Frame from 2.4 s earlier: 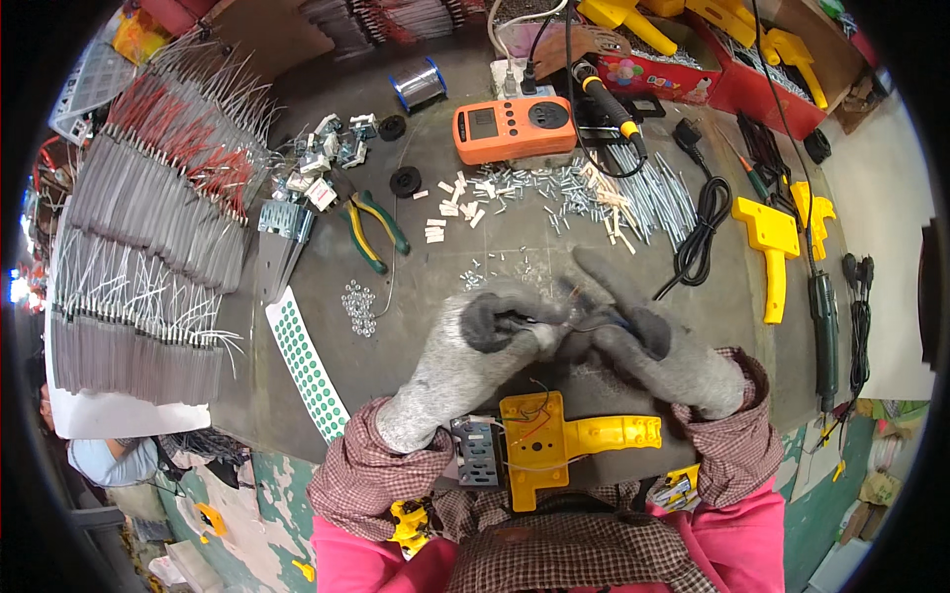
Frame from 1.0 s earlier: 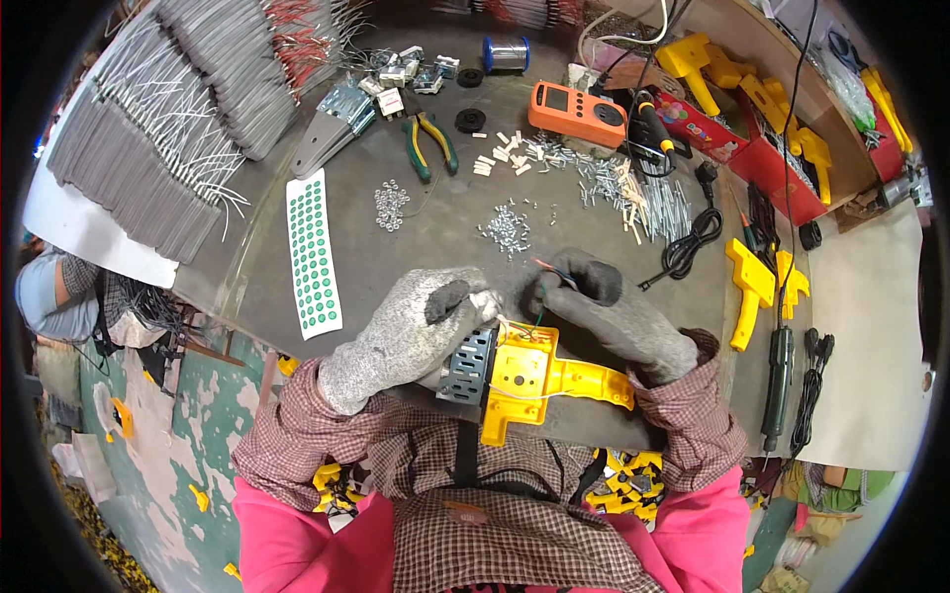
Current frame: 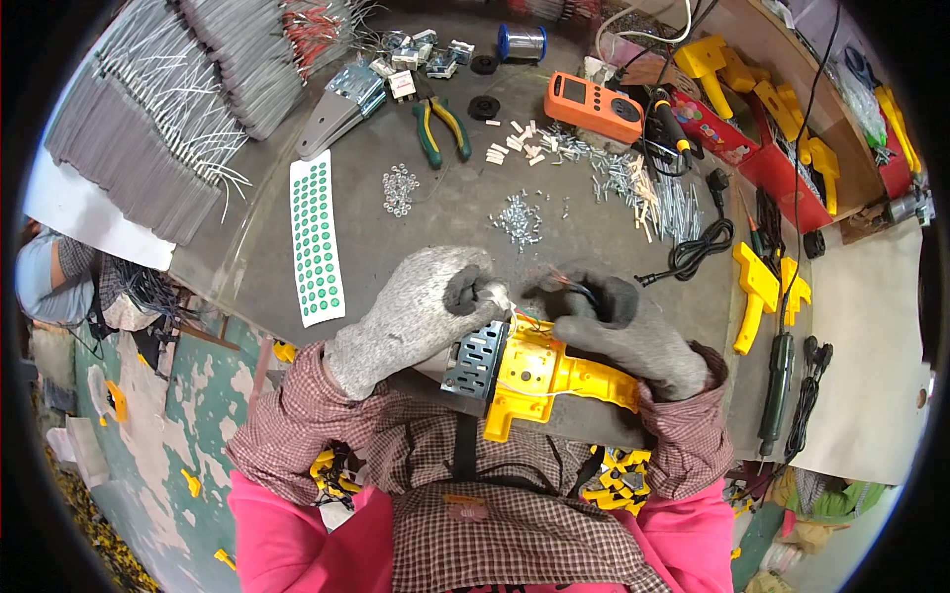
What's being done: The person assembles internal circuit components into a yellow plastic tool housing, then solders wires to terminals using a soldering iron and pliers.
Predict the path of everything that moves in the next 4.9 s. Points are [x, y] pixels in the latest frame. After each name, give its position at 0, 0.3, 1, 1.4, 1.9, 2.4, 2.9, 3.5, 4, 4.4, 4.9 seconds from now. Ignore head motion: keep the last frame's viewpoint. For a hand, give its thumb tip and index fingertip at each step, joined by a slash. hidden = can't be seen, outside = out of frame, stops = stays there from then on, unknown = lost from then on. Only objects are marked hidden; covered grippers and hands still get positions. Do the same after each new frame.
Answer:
yellow tool housing with metal heating plate: [525, 371] [530, 367] [546, 369] [530, 378] stops
left hand: [500, 297]/[472, 290] [507, 283]/[480, 260] [524, 400]/[530, 375] [513, 333]/[514, 313] [523, 327]/[525, 309] [524, 340]/[525, 317] [522, 332]/[534, 298] [521, 332]/[521, 276] [521, 326]/[527, 292] [532, 335]/[534, 316] [534, 327]/[536, 305]
right hand: [555, 325]/[546, 289] [561, 303]/[542, 294] [545, 315]/[540, 309] [539, 323]/[536, 322] [532, 333]/[531, 324] [567, 292]/[553, 291] [559, 306]/[555, 306] [588, 285]/[578, 280] [557, 315]/[553, 299] [553, 332]/[553, 324] [558, 320]/[550, 311]

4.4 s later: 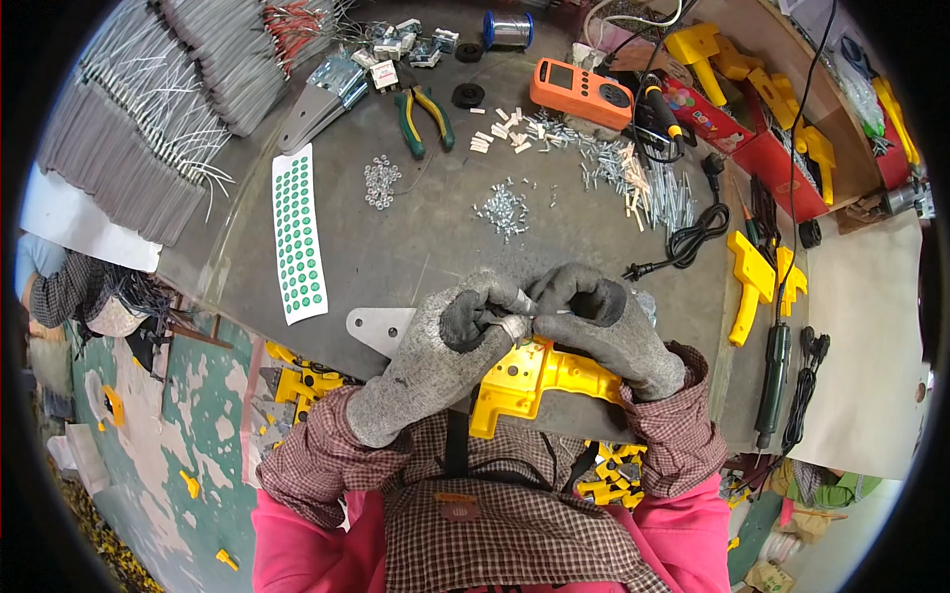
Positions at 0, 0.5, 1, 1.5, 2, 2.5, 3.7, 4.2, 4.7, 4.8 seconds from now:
yellow tool housing with metal heating plate: [515, 374] [516, 372] [515, 375] [513, 380] [519, 385] [525, 396] [524, 379] [522, 367] [528, 376] [528, 377]
black power cord with plug: [695, 234] [696, 234] [695, 235] [690, 235] [690, 238] [696, 234] [709, 234] [719, 236] stops
left hand: [518, 329]/[521, 308] [520, 320]/[522, 297] [515, 324]/[516, 301] [527, 337]/[523, 294] [535, 341]/[540, 262] [529, 351]/[597, 298] [516, 346]/[551, 281] [513, 302]/[510, 277] [517, 328]/[509, 306] [517, 327]/[507, 305]
right hand: [540, 326]/[540, 316] [545, 313]/[537, 304] [541, 324]/[539, 303] [543, 322]/[536, 315] [557, 339]/[554, 324] [552, 337]/[563, 307] [544, 328]/[545, 306] [583, 334]/[564, 317] [555, 326]/[534, 314] [550, 331]/[524, 318]

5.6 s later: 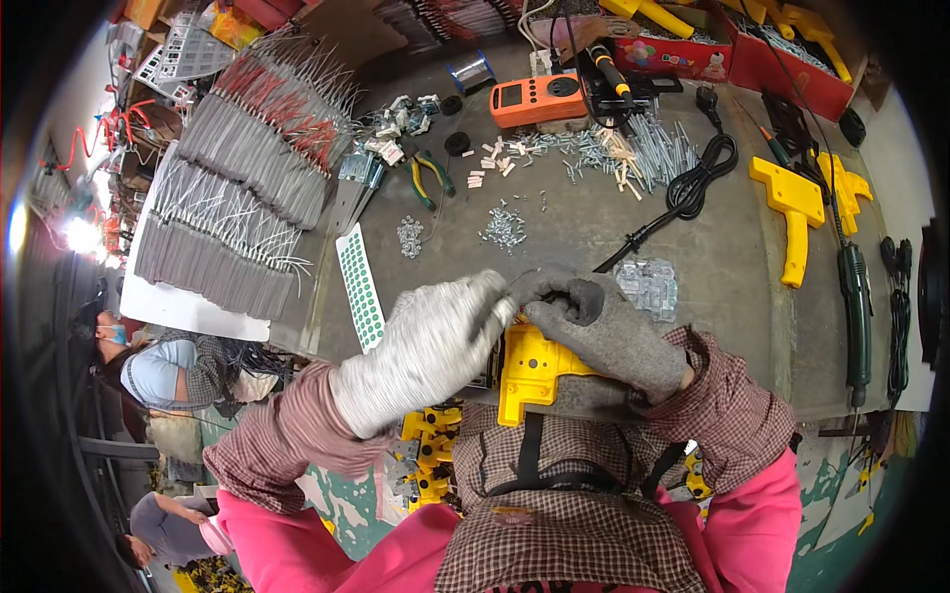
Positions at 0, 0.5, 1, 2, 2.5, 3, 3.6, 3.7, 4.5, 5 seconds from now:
black power cord with plug: [701, 176] [702, 181] [706, 183] [701, 182] [702, 180] [696, 181] [689, 171] [682, 168] [671, 179] [683, 163]
left hand: [505, 326]/[495, 302] [507, 341]/[498, 335] [508, 327]/[502, 308] [510, 359]/[493, 325] [504, 323]/[495, 299] [509, 321]/[500, 309] [464, 236]/[462, 253] [442, 172]/[439, 171] [482, 163]/[473, 148] [477, 308]/[483, 289]
right hand: [534, 313]/[522, 303] [536, 310]/[524, 297] [534, 318]/[524, 304] [535, 315]/[527, 303] [539, 315]/[532, 304] [535, 319]/[527, 308] [541, 323]/[548, 309] [542, 321]/[550, 310] [563, 307]/[564, 299] [543, 312]/[547, 304]

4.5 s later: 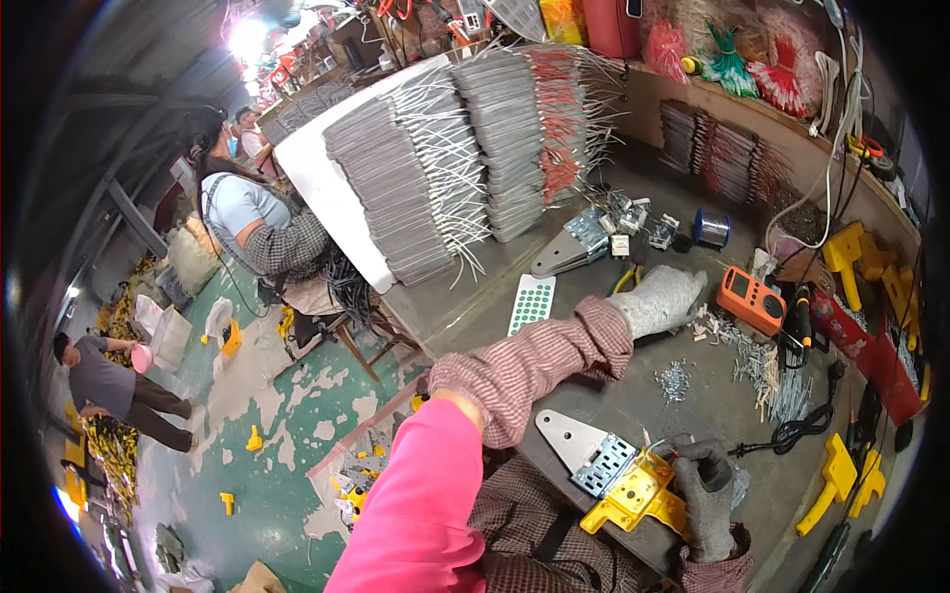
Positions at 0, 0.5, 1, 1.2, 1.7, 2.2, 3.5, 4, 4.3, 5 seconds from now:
small white and metal thermostat: hidden hidden hidden hidden hidden hidden [674, 217] [705, 226] [774, 256] [774, 543]
left hand: [681, 309]/[682, 292] [638, 431]/[648, 419] [639, 442]/[651, 431] [643, 450]/[660, 436] [657, 459]/[674, 442] [669, 439]/[667, 424] [674, 237]/[667, 207] [647, 262]/[650, 216] [638, 243]/[639, 216] [628, 484]/[632, 468]
right hand: [678, 463]/[682, 458] [671, 461]/[672, 455] [666, 464]/[664, 457] [657, 460]/[659, 451] [669, 472]/[672, 463] [675, 460]/[669, 453] [748, 398]/[742, 393] [688, 230]/[696, 225] [762, 261]/[765, 259] [740, 533]/[761, 533]

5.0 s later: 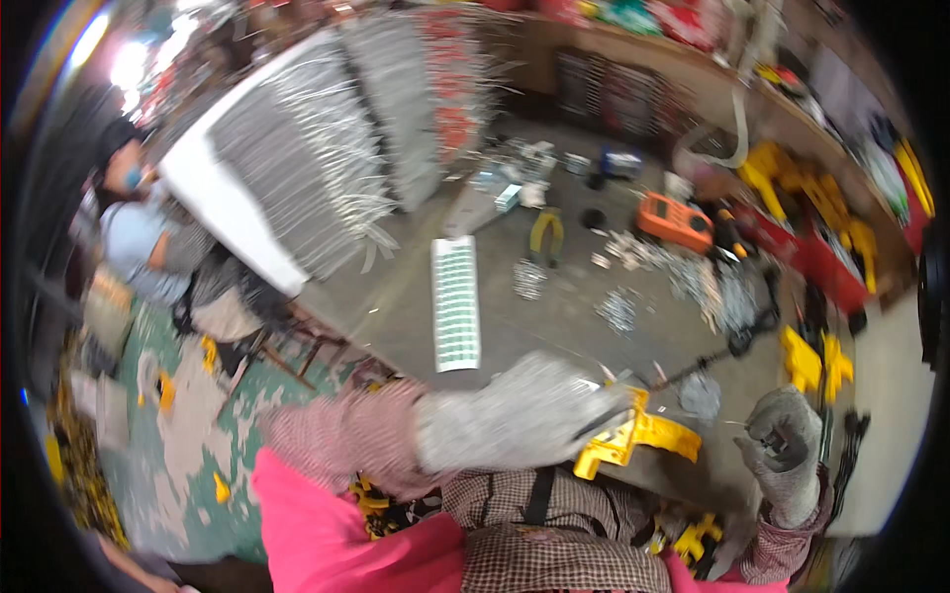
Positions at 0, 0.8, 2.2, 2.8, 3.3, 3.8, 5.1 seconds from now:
small white and metal thermostat: [773, 442] hidden hidden hidden hidden [589, 519] [616, 450]
left hand: [611, 425]/[609, 409] [556, 508]/[571, 480] [560, 467]/[598, 386] [565, 455]/[622, 395] [558, 457]/[616, 426] [580, 466]/[608, 428] [580, 473]/[627, 413]
right hand: [736, 441]/[758, 436] [644, 514]/[630, 487] [658, 477]/[651, 456] [638, 454]/[638, 425] [578, 481]/[586, 460] [573, 527]/[588, 492] [600, 476]/[615, 432]

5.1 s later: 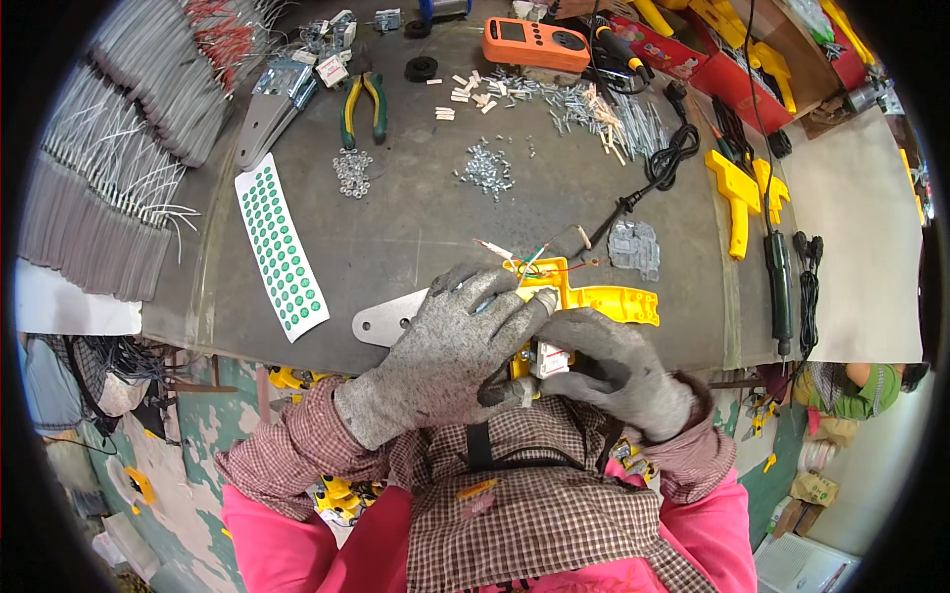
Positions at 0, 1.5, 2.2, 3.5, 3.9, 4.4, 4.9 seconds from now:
black and yellow soldering iron: [617, 47] [617, 47] [622, 49] [748, 246] [700, 281] [690, 285] [685, 276]
blue spool of solder wire: [445, 6] [445, 6] [445, 6] outside [427, 5] stops
left hand: [518, 393]/[548, 301] [352, 181]/[350, 168] [356, 188]/[352, 164] [491, 49]/[475, 32] [488, 306]/[522, 253] [498, 298]/[551, 216] [502, 291]/[559, 207]
right hand: [546, 391]/[541, 331] [690, 201]/[696, 163] [611, 82]/[615, 38] [760, 264]/[751, 235] [729, 306]/[727, 273] [727, 308]/[693, 298] [725, 294]/[696, 283]

